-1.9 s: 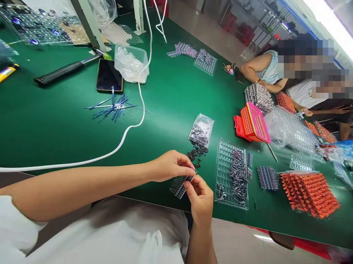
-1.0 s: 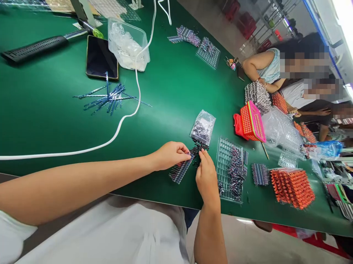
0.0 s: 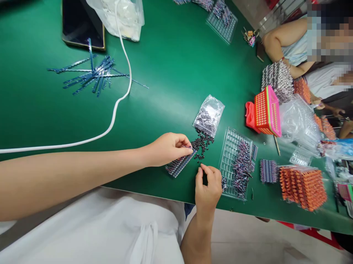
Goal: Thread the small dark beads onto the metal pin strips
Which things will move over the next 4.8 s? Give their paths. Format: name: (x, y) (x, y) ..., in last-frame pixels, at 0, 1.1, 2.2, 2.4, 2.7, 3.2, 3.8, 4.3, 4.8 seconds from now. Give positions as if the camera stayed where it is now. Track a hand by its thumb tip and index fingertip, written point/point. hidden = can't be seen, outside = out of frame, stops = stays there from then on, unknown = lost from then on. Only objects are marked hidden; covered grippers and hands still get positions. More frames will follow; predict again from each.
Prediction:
comb-like sheet of metal pin strips: (179, 164) (186, 169) (189, 164) (189, 166) (189, 164) (188, 171) (187, 172) (185, 173) (178, 180)
small dark bead: (200, 164) (200, 164) (203, 165) (203, 164) (202, 165) (203, 168) (202, 168) (201, 169) (200, 172)
left hand: (195, 152)/(190, 153) (198, 163)/(197, 164) (197, 168)/(197, 169) (196, 170)/(196, 171) (197, 166)/(198, 167) (199, 167)/(195, 168) (199, 169)/(195, 170) (199, 168)/(196, 171) (196, 171)/(192, 173)
right hand: (202, 170)/(200, 165) (203, 167)/(200, 167) (202, 168)/(204, 164) (201, 168)/(205, 165) (200, 168)/(203, 166) (204, 171)/(202, 170) (203, 171)/(201, 170) (202, 171)/(200, 171) (200, 172)/(197, 173)

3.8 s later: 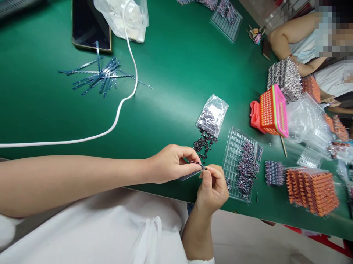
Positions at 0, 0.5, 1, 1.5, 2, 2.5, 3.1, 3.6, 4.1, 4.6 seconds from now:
comb-like sheet of metal pin strips: (190, 172) (188, 173) (181, 180) (180, 182) (179, 182) (178, 183) (179, 180) (184, 176) (186, 178) (183, 166)
small dark bead: (205, 168) (204, 169) (203, 172) (200, 175) (199, 177) (198, 176) (198, 172) (201, 167) (205, 176) hidden
left hand: (202, 169)/(198, 170) (202, 168)/(199, 171) (199, 171)/(195, 173) (197, 174)/(193, 178) (196, 175)/(192, 180) (196, 175)/(192, 181) (197, 170)/(192, 175) (199, 167)/(196, 169) (199, 173)/(195, 176) (199, 157)/(194, 158)
right hand: (206, 171)/(204, 170) (205, 171)/(204, 171) (203, 172)/(200, 174) (199, 175)/(198, 174) (198, 177)/(199, 176) (197, 177)/(198, 175) (198, 172)/(198, 171) (202, 169)/(201, 168) (211, 180)/(208, 179) (235, 181)/(233, 177)

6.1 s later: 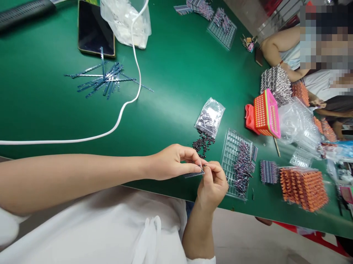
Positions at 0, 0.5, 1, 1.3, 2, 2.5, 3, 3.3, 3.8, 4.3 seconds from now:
comb-like sheet of metal pin strips: (191, 172) (191, 166) (190, 166) (189, 167) (189, 170) (190, 170) (189, 170) (189, 170) (189, 171) (184, 178)
left hand: (201, 171)/(200, 171) (202, 169)/(201, 170) (200, 169)/(201, 170) (199, 171)/(200, 173) (202, 164)/(197, 166) (201, 164)/(198, 166) (201, 164)/(198, 166) (201, 164)/(198, 165) (201, 165)/(197, 166) (200, 167)/(196, 169)

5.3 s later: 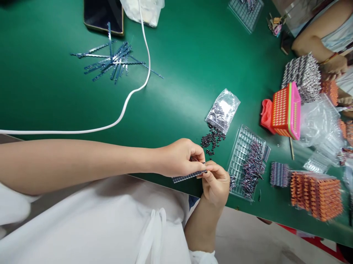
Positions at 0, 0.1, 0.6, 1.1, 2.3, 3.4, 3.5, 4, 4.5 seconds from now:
comb-like sheet of metal pin strips: (188, 175) (187, 176) (186, 175) (194, 167) (194, 157) (195, 157) (199, 163) stops
small dark bead: (206, 172) (206, 172) (204, 171) (208, 161) hidden hidden hidden hidden hidden
small dark bead: hidden hidden hidden hidden hidden (213, 155) (213, 161) stops
left hand: (205, 168)/(199, 172) (204, 168)/(199, 173) (204, 169)/(200, 172) (208, 164)/(206, 160) (209, 150)/(202, 152) (209, 153)/(204, 154) (211, 160)/(207, 159) (210, 170)/(208, 172) (207, 169)/(208, 172)
right hand: (205, 171)/(206, 169) (205, 171)/(205, 170) (204, 170)/(204, 169) (210, 164)/(208, 163) (232, 175)/(234, 169) (214, 159)/(212, 160) (215, 162)/(214, 164) (216, 164)/(215, 166) (213, 165)/(215, 165)

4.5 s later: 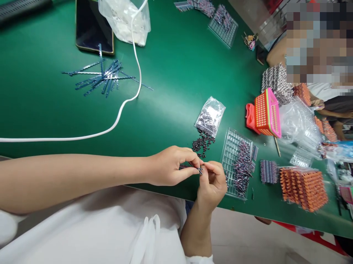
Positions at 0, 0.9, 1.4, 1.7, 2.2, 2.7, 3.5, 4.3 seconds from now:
comb-like sheet of metal pin strips: (190, 168) (190, 169) (189, 168) (192, 167) (191, 170) (191, 171) (187, 176) (183, 180)
small dark bead: (202, 165) (204, 166) (204, 166) (205, 168) (204, 168) (204, 168) (202, 172) (199, 176)
left hand: (197, 171)/(199, 173) (197, 172)/(199, 175) (198, 172)/(200, 174) (201, 166)/(198, 167) (201, 167)/(198, 168) (201, 167)/(198, 168) (201, 171)/(196, 173) (197, 174)/(193, 179)
right hand: (204, 167)/(205, 166) (203, 169)/(205, 167) (204, 169)/(206, 168) (205, 172)/(205, 171) (204, 171)/(204, 171) (204, 171)/(204, 170) (202, 174)/(202, 173) (198, 176)/(199, 173)

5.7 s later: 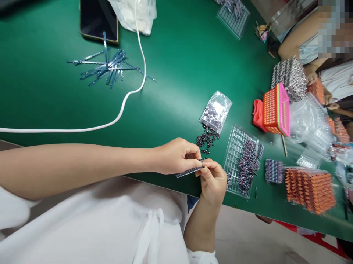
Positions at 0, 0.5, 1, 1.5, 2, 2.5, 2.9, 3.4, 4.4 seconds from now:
comb-like sheet of metal pin strips: (188, 171) (193, 162) (193, 171) (192, 161) (192, 155) (191, 155) (192, 160) (195, 163) (195, 163)
small dark bead: hidden hidden hidden hidden hidden (206, 152) (207, 156) (208, 162) (208, 162)
left hand: (202, 165)/(196, 168) (200, 165)/(198, 165) (200, 171)/(196, 174) (202, 160)/(197, 161) (203, 151)/(198, 152) (203, 151)/(199, 153) (203, 159)/(200, 158) (205, 169)/(202, 169) (205, 168)/(202, 168)
right hand: (203, 167)/(202, 166) (204, 166)/(203, 164) (205, 174)/(203, 172) (236, 178)/(234, 175) (226, 170)/(226, 164) (209, 156)/(207, 153) (209, 158)/(207, 160) (210, 163)/(210, 165) (207, 167)/(210, 163)

